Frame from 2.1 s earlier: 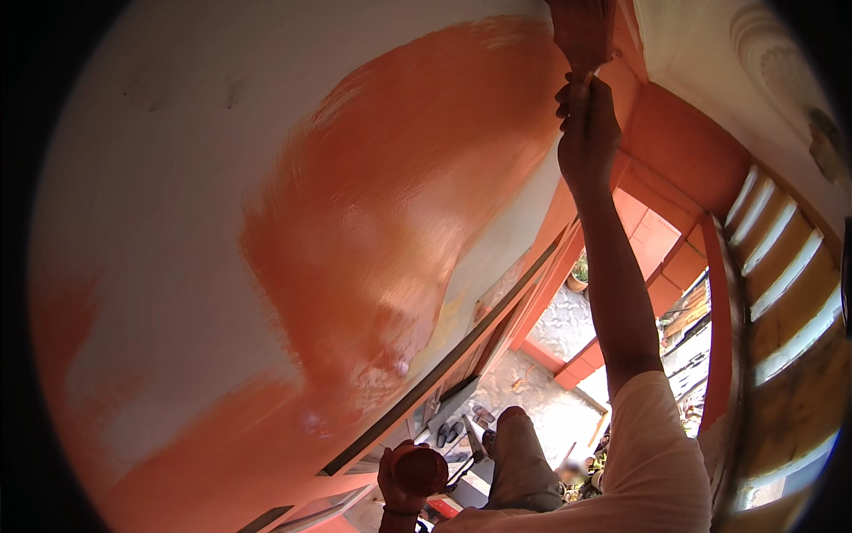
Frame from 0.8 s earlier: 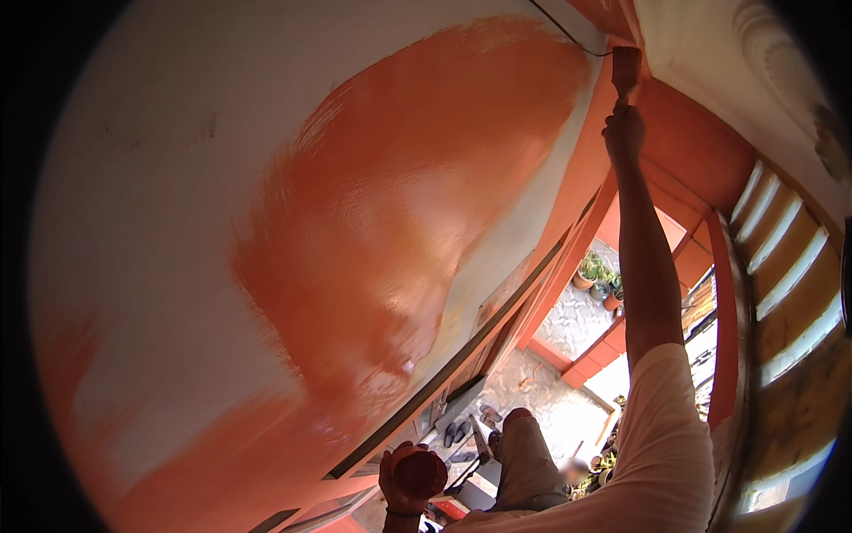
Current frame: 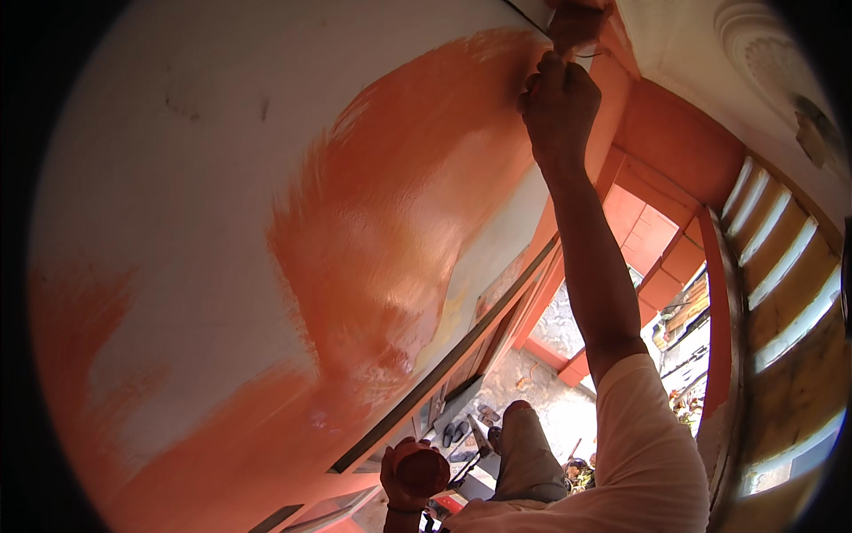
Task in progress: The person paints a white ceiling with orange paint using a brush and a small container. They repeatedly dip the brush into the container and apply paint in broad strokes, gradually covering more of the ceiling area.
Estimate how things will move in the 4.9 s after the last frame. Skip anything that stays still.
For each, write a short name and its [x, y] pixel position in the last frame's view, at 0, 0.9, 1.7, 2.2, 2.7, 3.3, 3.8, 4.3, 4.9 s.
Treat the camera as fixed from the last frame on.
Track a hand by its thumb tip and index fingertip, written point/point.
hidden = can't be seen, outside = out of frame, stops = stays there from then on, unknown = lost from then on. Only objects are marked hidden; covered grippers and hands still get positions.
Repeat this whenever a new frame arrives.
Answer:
wide paintbrush: [570, 40] [596, 38] [604, 78] [578, 68] [606, 66] [607, 72] [605, 51] [624, 96] [557, 113]
left hand: [382, 449]/[410, 441] [390, 444]/[418, 435] [382, 449]/[410, 439] [379, 454]/[409, 444] [378, 448]/[409, 436] [380, 450]/[410, 437] [367, 457]/[398, 443] [370, 448]/[403, 436] [374, 456]/[402, 445]
right hand: [549, 55]/[534, 76] [594, 56]/[596, 59] [595, 89]/[582, 104] [573, 90]/[570, 99] [609, 81]/[610, 88] [599, 73]/[594, 85] [604, 48]/[593, 43] [623, 106]/[602, 112] [560, 147]/[538, 149]

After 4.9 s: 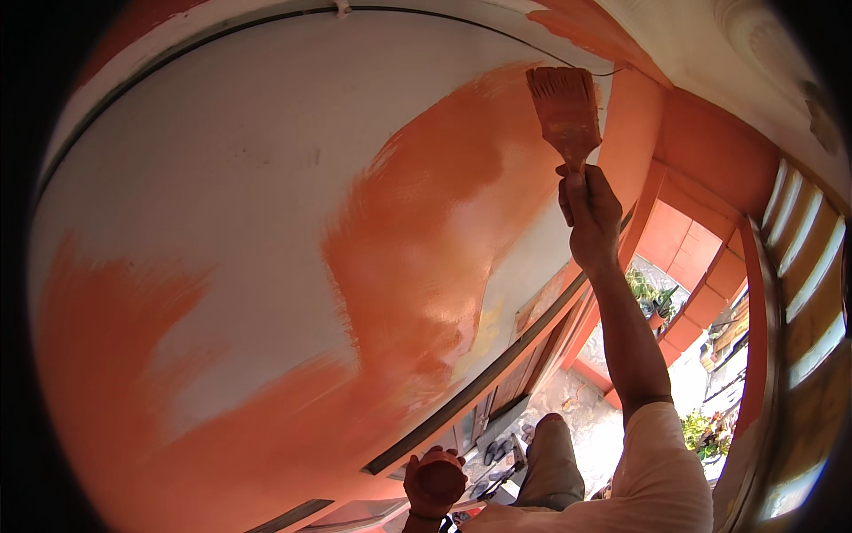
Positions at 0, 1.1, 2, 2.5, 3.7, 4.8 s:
wide paintbrush: [572, 136] [561, 43] [532, 33] [583, 56] [575, 66] [547, 61]
left hand: [407, 457]/[436, 448] [393, 466]/[422, 455] stops
right hand: [576, 168]/[560, 171] [564, 66]/[575, 79] [535, 69]/[548, 52] [582, 85]/[590, 89] [576, 99]/[582, 104] [540, 117]/[556, 90]

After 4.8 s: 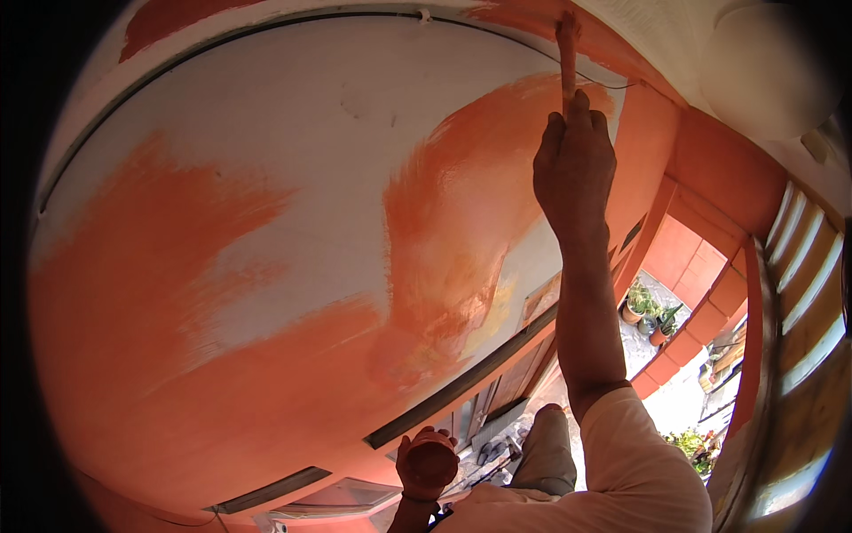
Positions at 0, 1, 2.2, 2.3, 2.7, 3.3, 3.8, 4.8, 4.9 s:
wide paintbrush: [568, 73] [563, 70] [576, 71] [557, 55] [568, 61] [586, 60] [573, 53] [596, 96] [570, 91]
right hand: [560, 117]/[574, 97] [579, 107]/[581, 73] [609, 97]/[607, 80] [595, 86]/[589, 70] [597, 87]/[595, 72] [608, 90]/[604, 68] [595, 85]/[597, 58] [616, 123]/[615, 98] [596, 113]/[592, 88]

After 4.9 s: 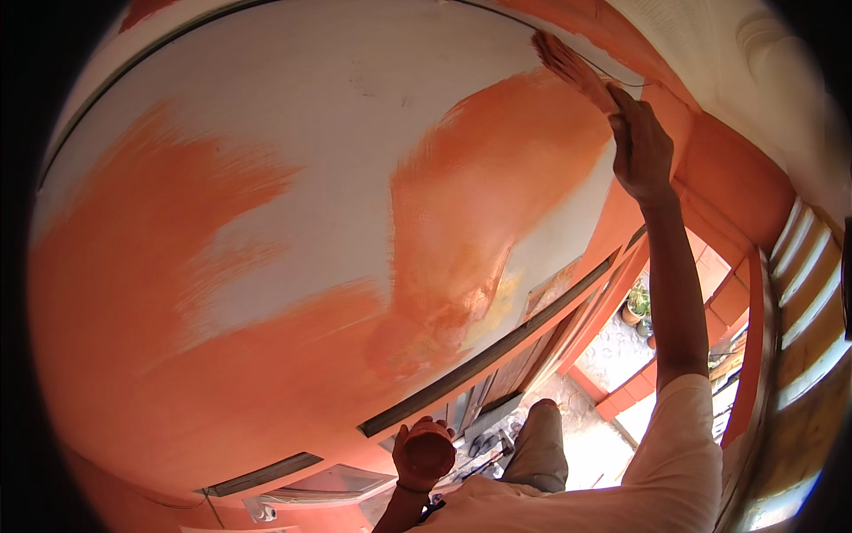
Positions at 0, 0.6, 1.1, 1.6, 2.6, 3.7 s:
wide paintbrush: [588, 83] [608, 76] [632, 77] [598, 59] [614, 75] [495, 401]
small round paint container: [429, 452] [427, 452] [432, 451] [429, 447] [437, 446] [417, 466]
left hand: [397, 426]/[426, 419] [395, 428]/[424, 420] [401, 425]/[431, 418] [397, 420]/[428, 413] [407, 422]/[436, 415] [394, 446]/[428, 439]
right hand: [613, 108]/[611, 82] [624, 110]/[628, 93] [642, 100]/[646, 99] [610, 90]/[615, 78] [628, 108]/[631, 101] [491, 427]/[493, 398]

